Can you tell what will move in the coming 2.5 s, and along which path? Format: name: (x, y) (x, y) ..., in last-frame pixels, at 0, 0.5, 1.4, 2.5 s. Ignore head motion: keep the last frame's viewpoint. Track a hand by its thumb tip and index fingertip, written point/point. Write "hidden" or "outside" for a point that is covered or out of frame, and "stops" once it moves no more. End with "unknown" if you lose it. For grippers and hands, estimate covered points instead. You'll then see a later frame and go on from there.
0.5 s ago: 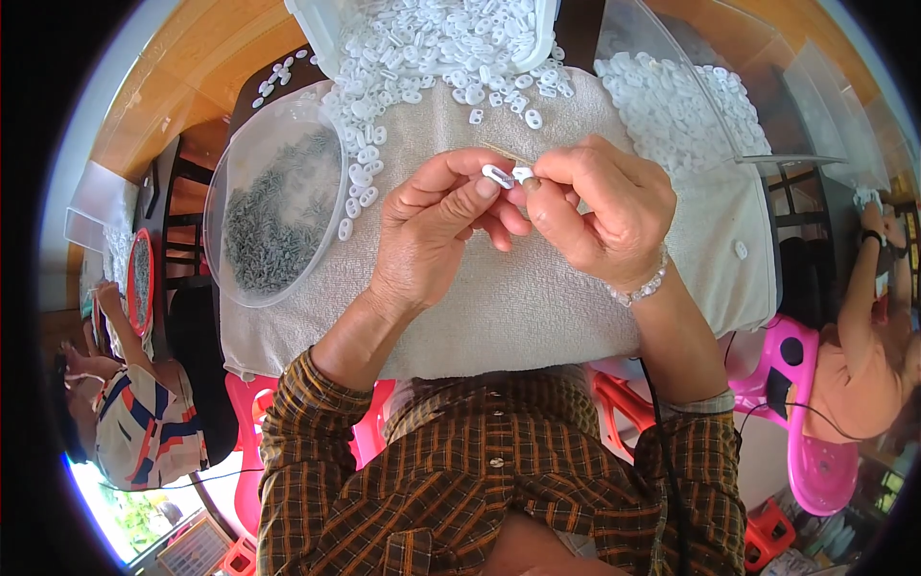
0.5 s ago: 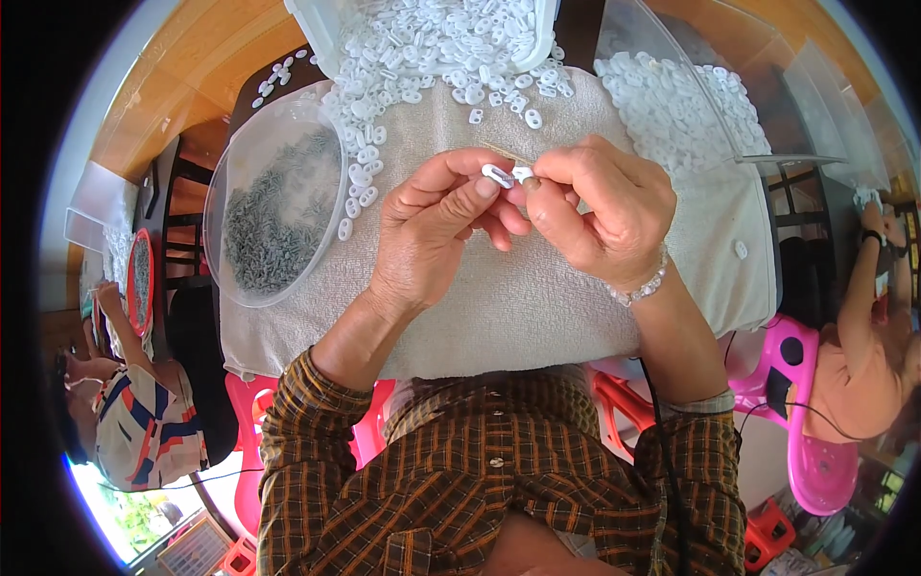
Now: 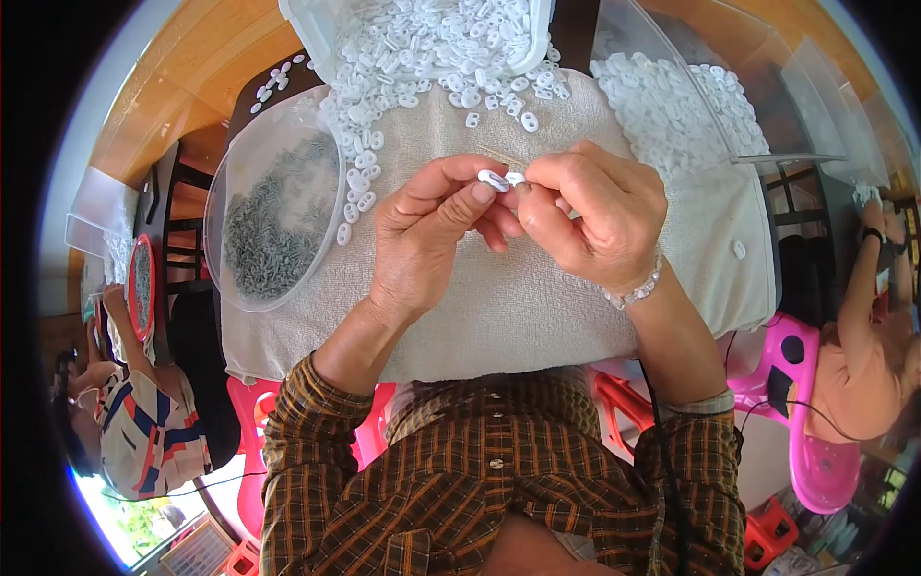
left hand: (478, 185)/(500, 167) (482, 189)/(504, 171) (500, 210)/(514, 174) (487, 182)/(507, 152)
right hand: (536, 177)/(542, 181) (524, 182)/(531, 182) (525, 195)/(538, 197) (517, 194)/(523, 164)

